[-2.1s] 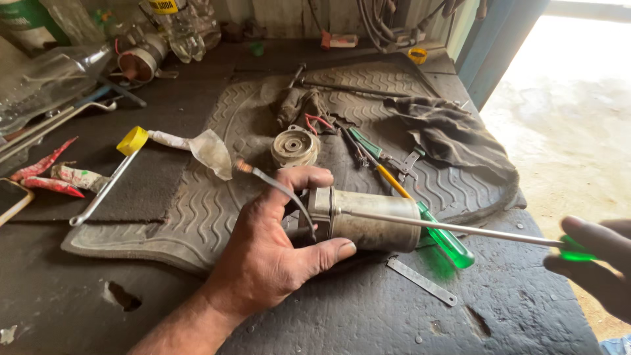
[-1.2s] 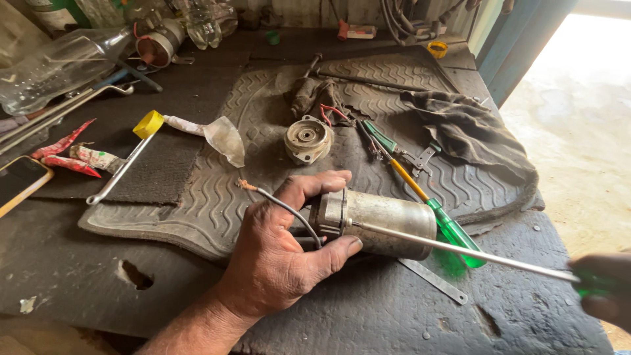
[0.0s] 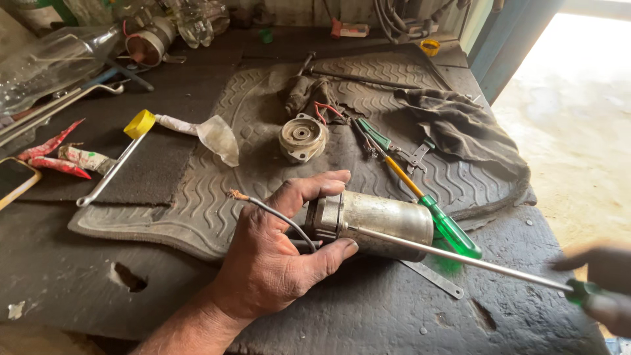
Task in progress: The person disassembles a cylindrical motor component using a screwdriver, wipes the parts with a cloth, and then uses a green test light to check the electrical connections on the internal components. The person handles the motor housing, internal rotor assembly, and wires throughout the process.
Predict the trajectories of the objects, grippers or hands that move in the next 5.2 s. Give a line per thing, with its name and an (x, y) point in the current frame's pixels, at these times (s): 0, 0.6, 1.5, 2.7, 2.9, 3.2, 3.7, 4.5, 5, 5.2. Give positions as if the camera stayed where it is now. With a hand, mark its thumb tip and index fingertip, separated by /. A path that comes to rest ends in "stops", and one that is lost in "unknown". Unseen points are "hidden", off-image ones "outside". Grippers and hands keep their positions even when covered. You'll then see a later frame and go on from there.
cylindrical metal motor with wire: (372, 225) (378, 225) (375, 226) (387, 229) (388, 230) (382, 229) (386, 229) (384, 224) (390, 229) (387, 229)
long screwdriver with silver shaft and green handle: (490, 267) (498, 259) (489, 278) (502, 282) (501, 291) (492, 281) (498, 304) (493, 291) (500, 278) (496, 295)
left hand: (352, 250)/(339, 188) (353, 252)/(344, 190) (352, 251)/(338, 189) (367, 252)/(353, 178) (368, 254)/(353, 181) (360, 252)/(351, 181) (368, 253)/(351, 180) (364, 248)/(350, 176) (371, 250)/(358, 179) (367, 251)/(353, 180)
right hand: (565, 295)/(580, 261) (562, 295)/(569, 269) (569, 302)/(583, 271) (574, 317)/(580, 287) (568, 321)/(572, 292) (572, 317)/(575, 289) (567, 321)/(572, 294) (570, 325)/(574, 302) (573, 318)/(576, 299) (575, 333)/(575, 314)

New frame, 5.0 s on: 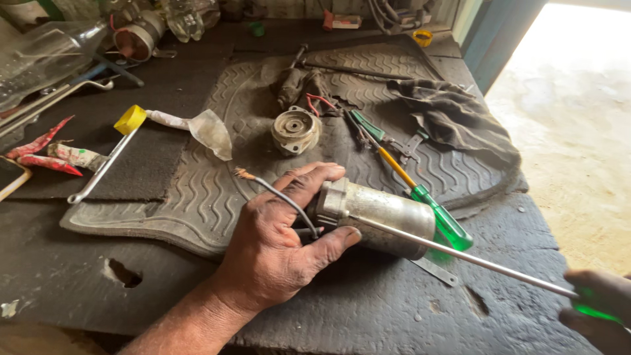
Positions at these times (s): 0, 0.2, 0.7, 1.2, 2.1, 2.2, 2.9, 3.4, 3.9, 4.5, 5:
cylindrical metal motor with wire: (375, 219) (372, 219) (372, 229) (372, 230) (367, 229) (365, 227) (362, 233) (362, 231) (367, 236) (361, 234) (361, 236)
long screwdriver with silver shaft and green handle: (491, 266) (487, 283) (495, 305) (513, 301) (501, 280) (488, 274) (462, 269) (462, 265) (492, 269) (492, 263) (476, 275)
left hand: (356, 241)/(342, 171) (354, 242)/(337, 172) (324, 304)/(336, 211) (327, 226)/(321, 178) (369, 268)/(341, 193) (363, 266)/(343, 197) (352, 256)/(352, 198) (351, 255)/(351, 198) (360, 250)/(350, 204) stops
right hand: (561, 302)/(564, 284) (562, 316)/(563, 298) (572, 319)/(574, 300) (574, 313)/(576, 292) (563, 319)/(562, 293) (567, 319)/(566, 291) (535, 315)/(537, 285) (534, 309)/(535, 282) (536, 299)/(539, 272) (549, 298)/(555, 266) (546, 298)/(556, 264)

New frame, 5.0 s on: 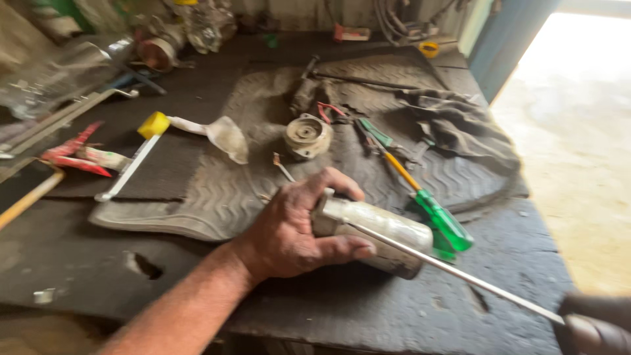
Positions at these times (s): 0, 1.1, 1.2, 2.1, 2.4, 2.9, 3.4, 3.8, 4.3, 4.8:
cylindrical metal motor with wire: (373, 235) (369, 235) (373, 233) (372, 231) (373, 233) (372, 229) (374, 228) (375, 228) (355, 223) (329, 205)
long screwdriver with silver shaft and green handle: (483, 284) (485, 282) (499, 270) (498, 267) (488, 288) (490, 267) (496, 254) (487, 282) (423, 149) (339, 142)
left hand: (368, 251)/(358, 202) (371, 268)/(353, 198) (370, 263)/(354, 199) (374, 265)/(353, 200) (371, 265)/(351, 197) (374, 260)/(352, 197) (373, 257)/(354, 194) (376, 260)/(355, 194) (351, 213)/(337, 187) (351, 243)/(306, 146)
right hand: (553, 310)/(564, 276) (560, 302)/(584, 262) (559, 295)/(584, 256) (556, 303)/(569, 263) (560, 301)/(570, 263) (558, 303)/(562, 268) (565, 294)/(566, 264) (562, 297)/(558, 271) (475, 200)/(483, 187) (318, 246)/(322, 185)

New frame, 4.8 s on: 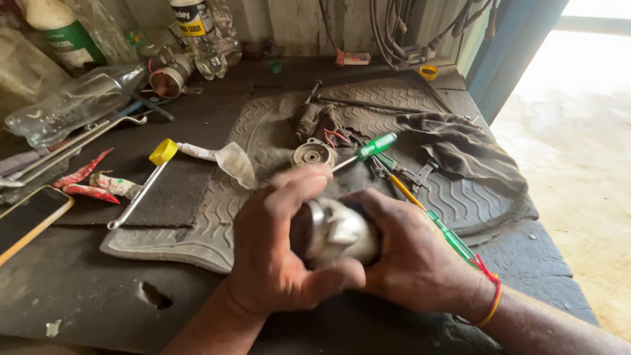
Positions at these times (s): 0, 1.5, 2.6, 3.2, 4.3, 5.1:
cylindrical metal motor with wire: (340, 235) (330, 197) (228, 193) (244, 188) (273, 175) (273, 175)
dirty striped cloth: (464, 148) (464, 148) (464, 148) (464, 148) (457, 155) (406, 123)
left hand: (366, 276)/(318, 179) (322, 196)/(309, 154) (182, 143)/(222, 154) (260, 161)/(221, 148) (304, 138)/(278, 102) (366, 81)/(374, 114)
right hand: (330, 276)/(332, 212) (371, 234)/(350, 193) (382, 283)/(381, 267) (368, 245)/(362, 226) (475, 127)/(480, 127) (433, 90)/(436, 85)

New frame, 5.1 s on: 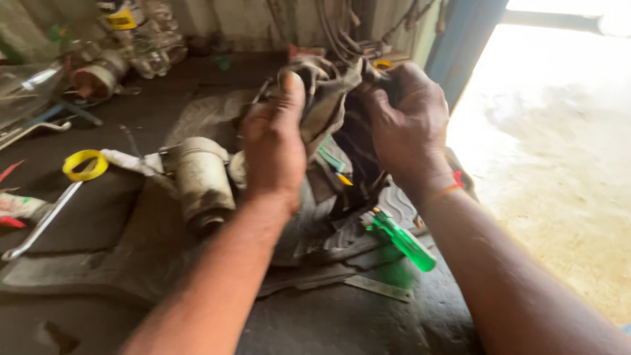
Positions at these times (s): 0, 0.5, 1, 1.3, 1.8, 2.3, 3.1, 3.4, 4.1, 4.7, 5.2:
dirty striped cloth: (337, 123) (445, 139) (394, 184) (404, 173) (407, 164) (375, 179) (263, 164) (222, 158) (302, 183) (299, 184) (202, 147)
left hand: (289, 77)/(306, 114) (384, 138)/(373, 137) (361, 138)/(333, 81) (412, 176)/(376, 97) (431, 214)/(372, 99) (329, 122)/(362, 93) (219, 76)/(245, 94) (206, 68)/(233, 89) (318, 91)/(281, 65) (300, 117)/(335, 90) (200, 63)/(240, 59)
right hand: (363, 86)/(367, 81) (399, 98)/(389, 76) (351, 113)/(343, 89) (418, 147)/(371, 81) (421, 110)/(407, 74) (359, 111)/(337, 89) (273, 146)/(241, 106) (291, 121)/(236, 123) (342, 95)/(304, 62) (339, 108)/(316, 42) (309, 109)/(248, 84)

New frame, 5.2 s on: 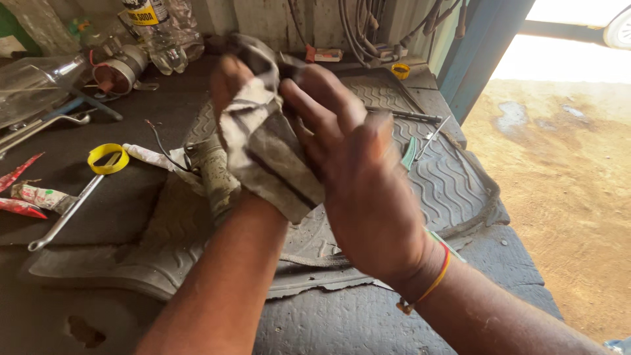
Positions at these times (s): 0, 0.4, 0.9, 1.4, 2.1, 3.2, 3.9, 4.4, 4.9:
dirty striped cloth: (264, 138) (354, 169) (279, 129) (294, 145) (366, 166) (361, 124) (336, 112) (330, 113) (290, 86)
left hand: (257, 57)/(294, 55) (367, 100)/(357, 105) (256, 75)/(278, 83) (267, 59)/(288, 55) (342, 104)/(374, 106) (333, 85)/(351, 118) (291, 71)/(325, 99) (285, 76)/(318, 64) (303, 83)/(300, 63)
right hand: (393, 103)/(309, 79) (420, 79)/(339, 128) (324, 141)/(273, 129) (386, 100)/(341, 110) (356, 108)/(388, 43) (452, 47)/(449, 46) unknown

